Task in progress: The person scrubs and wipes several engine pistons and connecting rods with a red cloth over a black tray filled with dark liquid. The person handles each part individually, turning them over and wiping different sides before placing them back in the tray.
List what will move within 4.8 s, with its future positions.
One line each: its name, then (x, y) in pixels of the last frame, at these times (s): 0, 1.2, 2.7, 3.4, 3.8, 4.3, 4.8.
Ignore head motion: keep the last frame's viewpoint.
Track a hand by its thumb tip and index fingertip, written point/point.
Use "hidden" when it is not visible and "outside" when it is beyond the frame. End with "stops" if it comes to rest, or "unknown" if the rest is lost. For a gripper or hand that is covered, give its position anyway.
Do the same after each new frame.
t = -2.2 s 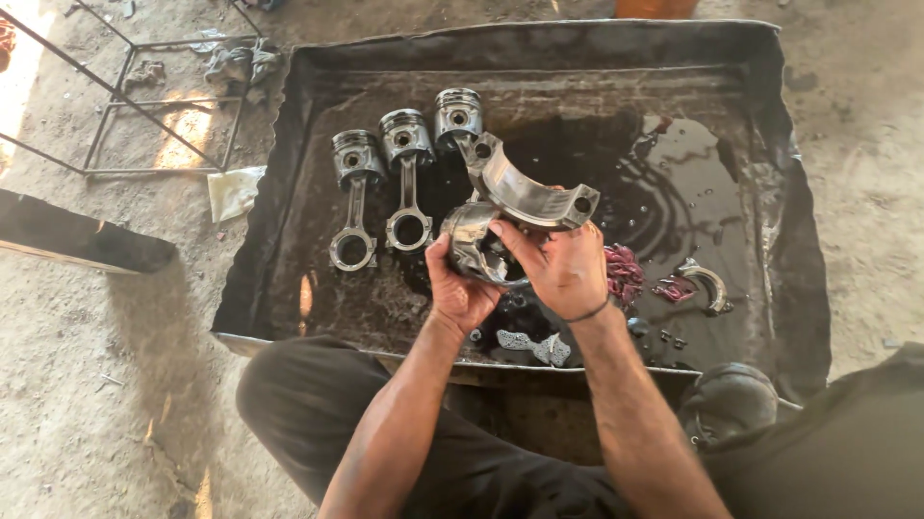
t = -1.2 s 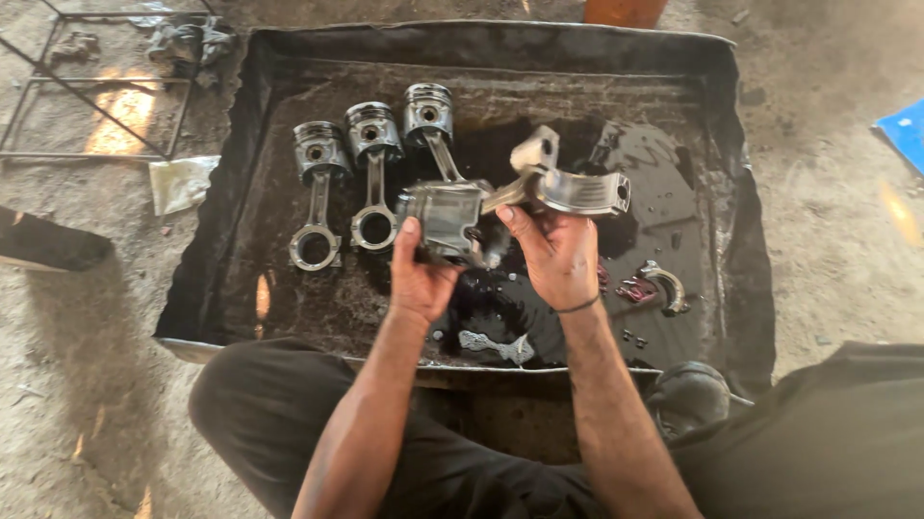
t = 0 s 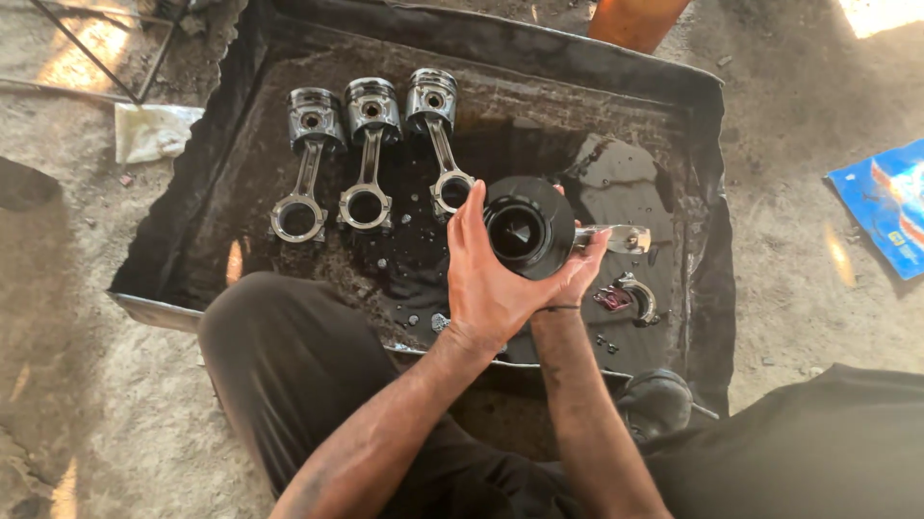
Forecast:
piston with open-ended connecting rod: (537, 231) (529, 240) (473, 191) (556, 227) (496, 201) (425, 179) (396, 203)
left hand: (573, 266)/(473, 180) (558, 295)/(512, 186) (459, 168)/(435, 147) (555, 311)/(486, 152) (516, 258)/(470, 158) (354, 168)/(378, 132) (292, 180)/(346, 149)
right hand: (608, 225)/(557, 192) (559, 217)/(537, 213) (461, 265)/(531, 166) (531, 286)/(533, 236) (483, 293)/(486, 243) (507, 283)/(496, 224) (551, 209)/(455, 242)

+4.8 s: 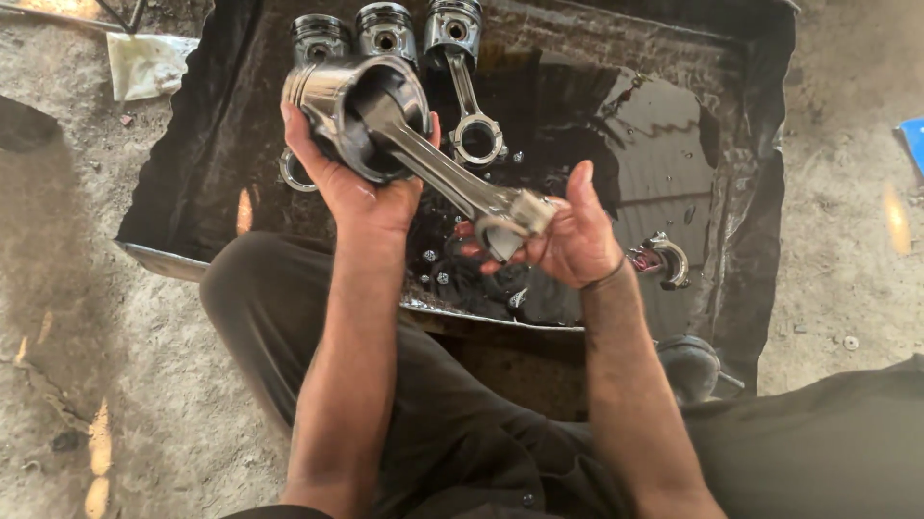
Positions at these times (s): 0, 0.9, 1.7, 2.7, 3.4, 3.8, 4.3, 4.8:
piston with open-ended connecting rod: (407, 150) (438, 141) (474, 141) (428, 157) (454, 137) (473, 145) (515, 147) (517, 152)
left hand: (283, 115)/(346, 78) (327, 115)/(399, 89) (359, 123)/(434, 102) (323, 116)/(392, 88) (362, 120)/(416, 74) (448, 133)/(457, 90) (546, 191)/(482, 111) (550, 195)/(487, 114)
right hand: (591, 165)/(473, 197) (671, 153)/(516, 153) (700, 153)/(530, 139) (516, 265)/(489, 193) (527, 241)/(502, 198) (541, 212)/(523, 134) (519, 214)/(507, 177) (548, 211)/(520, 167)

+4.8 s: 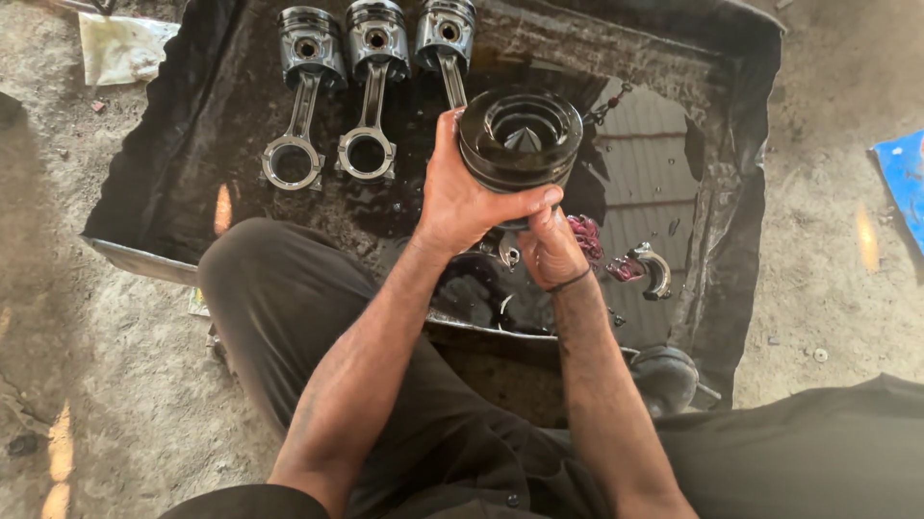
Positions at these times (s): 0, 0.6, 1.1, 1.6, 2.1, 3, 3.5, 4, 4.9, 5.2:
piston with open-ended connecting rod: (518, 150) (534, 158) (503, 158) (488, 185) (429, 149) (414, 153) stops
left hand: (551, 194)/(490, 110) (558, 219)/(497, 113) (537, 177)/(479, 120) (436, 106)/(483, 113) (307, 92)/(391, 67) (299, 113)/(369, 87) (299, 116)/(370, 93) (299, 103)/(369, 78) stops
right hand: (547, 210)/(519, 164) (543, 228)/(519, 184) (533, 193)/(509, 156) (513, 176)/(499, 175) (537, 237)/(507, 236) (501, 265)/(495, 238) (502, 255)/(492, 232) (494, 262)/(489, 245) stops

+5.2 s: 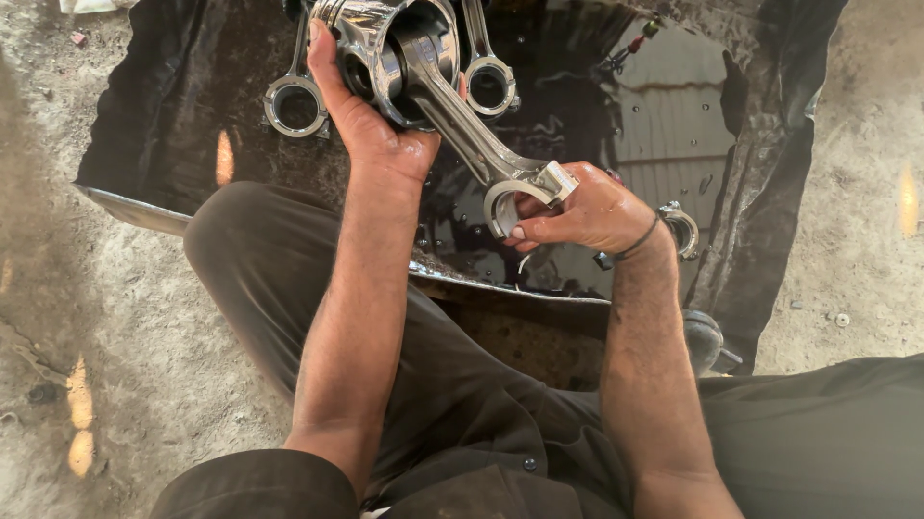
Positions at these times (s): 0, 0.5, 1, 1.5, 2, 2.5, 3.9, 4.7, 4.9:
piston with open-ended connecting rod: (437, 104) (438, 105) (439, 106) (440, 105) (435, 103) (472, 121) (540, 195) (515, 213) (518, 206)
left hand: (308, 38)/(385, 14) (308, 35)/(389, 13) (314, 37)/(391, 10) (318, 32)/(399, 11) (322, 32)/(388, 14) (425, 66)/(403, 67) (480, 127)/(522, 144) (489, 174)/(517, 199) (500, 168)/(516, 191)
right hand: (522, 230)/(515, 209) (519, 232)/(512, 211) (519, 233)/(507, 209) (518, 235)/(504, 213) (528, 204)/(509, 189) (544, 176)/(555, 106) (581, 233)/(591, 219) (529, 205)/(556, 219) (539, 184)/(564, 203)

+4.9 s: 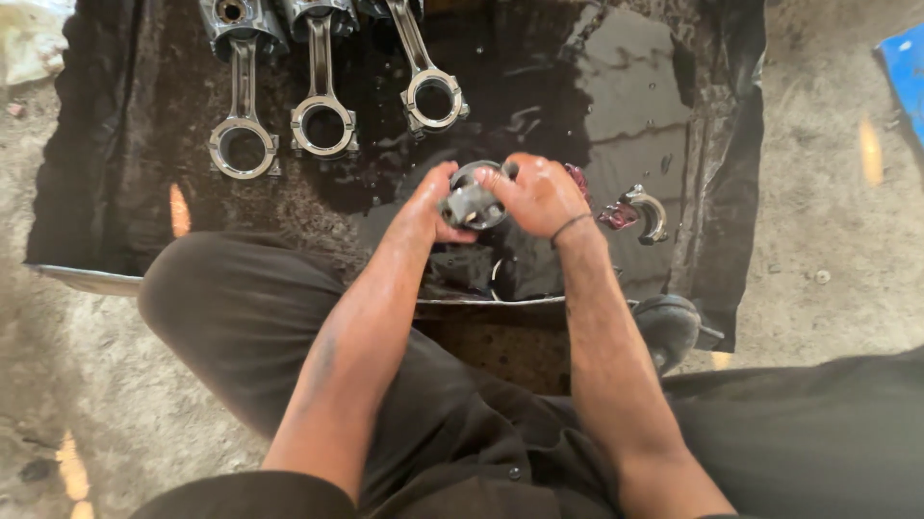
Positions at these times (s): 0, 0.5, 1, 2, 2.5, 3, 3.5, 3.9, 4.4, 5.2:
piston with open-ended connecting rod: (474, 199) (499, 186) (502, 177) (501, 184) (504, 181) (502, 182) (502, 183) (508, 178) (475, 172) (476, 173)
curved metal rod bearing cap: (648, 213) (648, 213) (628, 202) (634, 100) (684, 96) (629, 82) (622, 109) (644, 109) (674, 123) (655, 130)
left hand: (453, 163)/(475, 183) (489, 162)/(490, 156) (494, 150)/(493, 144) (505, 152)/(500, 146) (507, 147)/(506, 147) (504, 131)/(506, 150) (509, 131)/(510, 152) (526, 180)/(525, 161) (547, 169)/(537, 131) (569, 163)/(554, 122)
right hand: (481, 175)/(514, 189) (572, 168)/(567, 167) (633, 219)/(637, 200) (665, 93)/(632, 67) (735, 76)/(703, 43) (652, 88)/(675, 50) (659, 101)/(662, 82) (685, 100)/(687, 82) (707, 121)/(719, 105) (684, 122)/(689, 103)

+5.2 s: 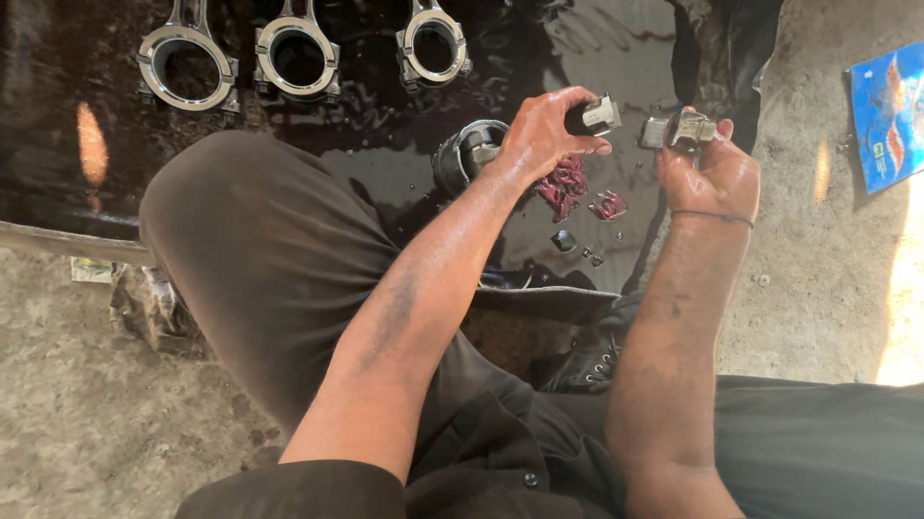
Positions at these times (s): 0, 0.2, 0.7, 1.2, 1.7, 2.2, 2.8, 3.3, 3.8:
piston with open-ended connecting rod: (513, 144) (510, 145) (501, 176) (548, 210) (462, 162) (471, 167) (485, 164) (637, 195) (637, 195)
curved metal rod bearing cap: (679, 131) (673, 130) (635, 168) (614, 162) (595, 157) (601, 128) (594, 143) (573, 192) (536, 184)
left hand: (606, 150)/(596, 104) (600, 152)/(590, 106) (545, 163)/(528, 145) (502, 188)/(497, 176) (354, 65)/(343, 94) (378, 113)/(368, 117) (378, 129)/(367, 111) (574, 209)/(561, 154) (520, 188)/(503, 163)
right hand: (709, 128)/(713, 111) (704, 132)/(716, 120) (629, 148)/(629, 137) (595, 126)/(584, 117) (602, 164)/(587, 149) (623, 133)/(604, 127) (620, 144)/(590, 136) (593, 174)/(569, 192) (574, 186)/(560, 179)

